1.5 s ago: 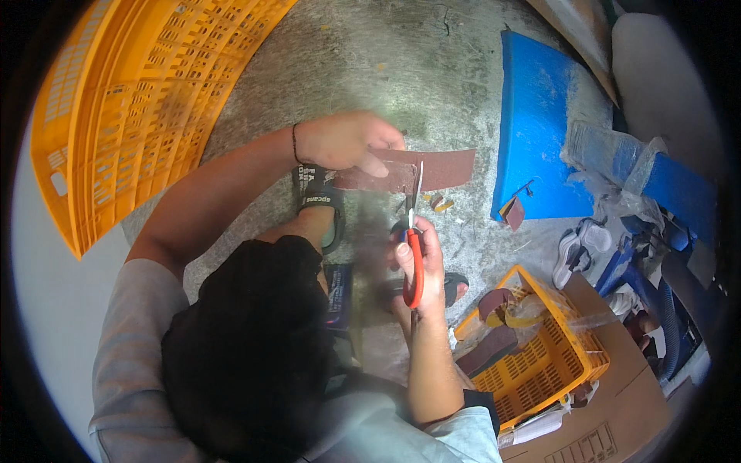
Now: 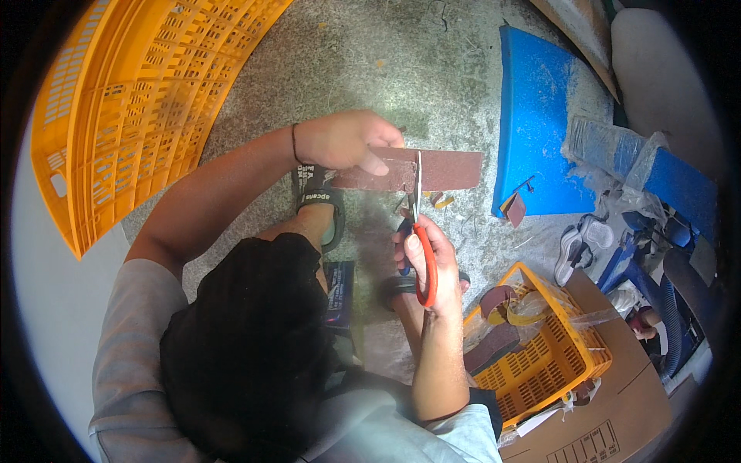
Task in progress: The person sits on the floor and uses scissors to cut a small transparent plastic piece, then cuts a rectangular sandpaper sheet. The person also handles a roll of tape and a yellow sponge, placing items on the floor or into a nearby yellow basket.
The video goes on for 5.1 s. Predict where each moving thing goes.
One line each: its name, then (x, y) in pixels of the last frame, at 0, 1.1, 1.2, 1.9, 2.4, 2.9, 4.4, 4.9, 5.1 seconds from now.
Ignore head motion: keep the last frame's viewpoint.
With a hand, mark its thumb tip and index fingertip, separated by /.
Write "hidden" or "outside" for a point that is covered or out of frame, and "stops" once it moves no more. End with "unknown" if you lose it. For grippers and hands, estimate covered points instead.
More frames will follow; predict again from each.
scissors with red and blue handles: (419, 229) (424, 231) (424, 232) (427, 234) stops
brown sandpaper strip with yellow backing: (426, 169) (419, 169) (417, 169) (423, 171) (421, 171) (424, 175) (433, 183) (424, 180) (439, 193)
worn sandpaper strip with jagged edge: (379, 177) (380, 182) (380, 183) (382, 185) (382, 184) (384, 189) (387, 197) (386, 196) (384, 203)
left hand: (384, 178)/(395, 167) (383, 179)/(401, 169) (384, 179)/(401, 169) (387, 182)/(405, 173) (387, 181)/(406, 172) (390, 188)/(410, 178) (396, 196)/(412, 187) (396, 193)/(417, 182) (392, 204)/(408, 197)
right hand: (406, 233)/(405, 213) (403, 234)/(403, 222) (405, 235)/(405, 224) (409, 237)/(408, 228) (408, 238)/(408, 228) (411, 236)/(409, 226) (410, 237)/(412, 227) (410, 240)/(410, 229) (406, 242)/(411, 221)

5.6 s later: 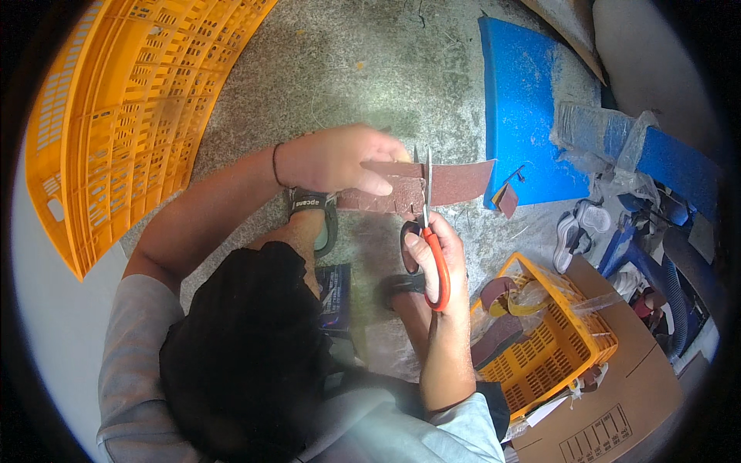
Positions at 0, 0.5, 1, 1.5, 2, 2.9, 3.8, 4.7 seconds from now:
scissors with red and blue handles: (426, 229) (440, 224) (444, 222) (423, 222) (419, 229) (416, 232) stops
brown sandpaper strip with yellow backing: (431, 183) (459, 178) (453, 174) (419, 176) (412, 153) (414, 155) (400, 186) (397, 190)
worn sandpaper strip with jagged edge: (381, 197) (410, 175) (386, 134) (361, 95) stops
left hand: (388, 199)/(411, 179) (382, 182)/(393, 170) (349, 157)/(386, 143) (397, 169)/(393, 158) (388, 152)/(387, 143) (380, 156)/(390, 148) (389, 182)/(388, 181) (384, 188)/(383, 190)
right hand: (405, 233)/(407, 217) (417, 223)/(421, 205) (431, 225)/(426, 207) (402, 228)/(403, 206) (392, 242)/(399, 210) (384, 245)/(394, 211) (390, 234)/(393, 216) (389, 230)/(389, 217)

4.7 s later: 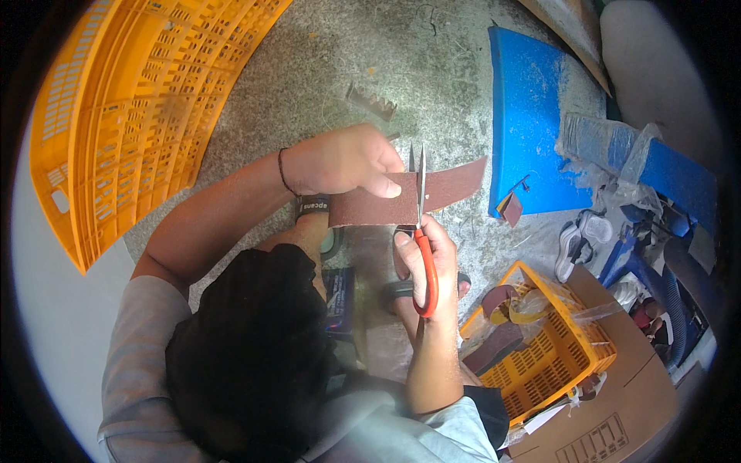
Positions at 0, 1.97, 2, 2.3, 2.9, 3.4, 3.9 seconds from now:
scissors with red and blue handles: (420, 233) (431, 234) (436, 236) (439, 241) (444, 251) stops
brown sandpaper strip with yellow backing: (406, 197) (355, 160) (339, 175) (451, 245) hidden hidden hidden
left hand: (394, 194)/(393, 196) (376, 83)/(366, 123) (369, 63)/(354, 115) (533, 113)/(500, 206) unknown
right hand: (397, 235)/(397, 222) (418, 239)/(438, 232) (414, 241)/(433, 235) (466, 262)/(448, 216) unknown

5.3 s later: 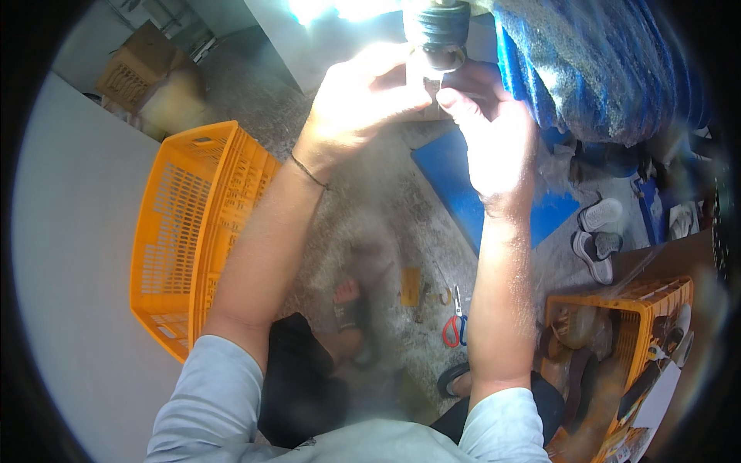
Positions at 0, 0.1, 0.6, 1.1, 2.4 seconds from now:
brown sandpaper strip with yellow backing: (424, 79) (425, 75) (427, 73) (426, 76) (448, 62)
left hand: (424, 99)/(419, 57) (424, 100)/(419, 57) (432, 103)/(424, 48) (428, 101)/(413, 70) (436, 93)/(459, 60)
right hand: (443, 91)/(453, 66) (444, 91)/(454, 65) (443, 92)/(456, 61) (444, 99)/(453, 75) (455, 81)/(474, 65)

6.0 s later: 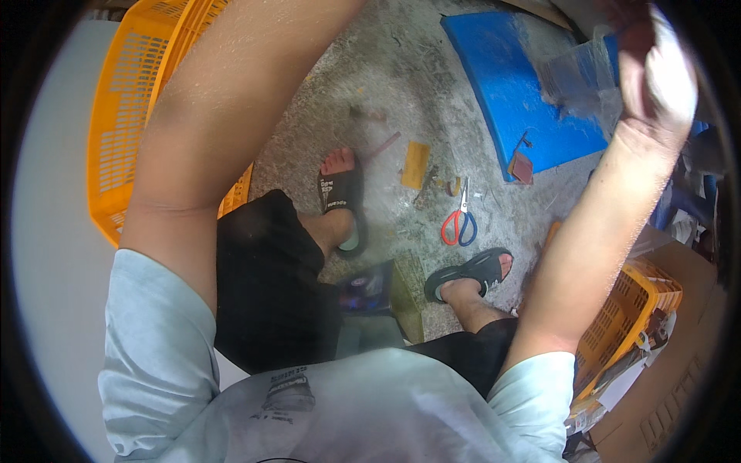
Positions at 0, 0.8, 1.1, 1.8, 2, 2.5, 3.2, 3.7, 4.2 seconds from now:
brown sandpaper strip with yellow backing: hidden (423, 138) (412, 140) (491, 332) (505, 314) (521, 324) (511, 325) (613, 338) (522, 315)
worn sandpaper strip with jagged edge: (368, 111) (369, 109) (361, 84) outside (530, 435) (543, 435) (538, 413) (505, 453) outside

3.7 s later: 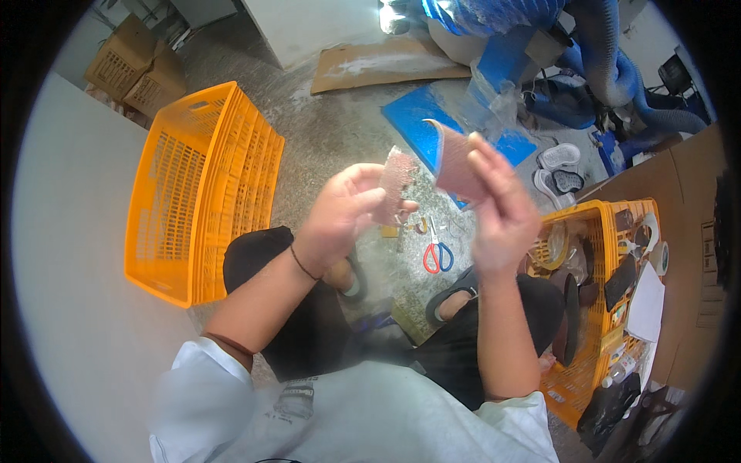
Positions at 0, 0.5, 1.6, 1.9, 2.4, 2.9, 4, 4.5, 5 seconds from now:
brown sandpaper strip with yellow backing: (459, 162) (407, 180) (410, 186) (411, 178) (441, 212) (442, 219) (438, 223) (430, 243) (427, 234)
worn sandpaper strip with jagged edge: (394, 184) (370, 208) hidden hidden hidden hidden hidden hidden hidden
left hand: (384, 190)/(396, 172) (389, 185)/(406, 167) (394, 182)/(403, 169) (398, 198)/(397, 165) (398, 244)/(415, 212) (395, 245)/(420, 207) (407, 250)/(424, 204) (388, 254)/(415, 227) (385, 234)/(394, 224)
right hand: (469, 188)/(465, 154) (437, 209)/(416, 185) (423, 209)/(420, 195) (421, 209)/(420, 188) (445, 215)/(469, 189) (447, 226)/(482, 191) (449, 198)/(460, 191) (476, 227)/(456, 198) (469, 210)/(452, 206)

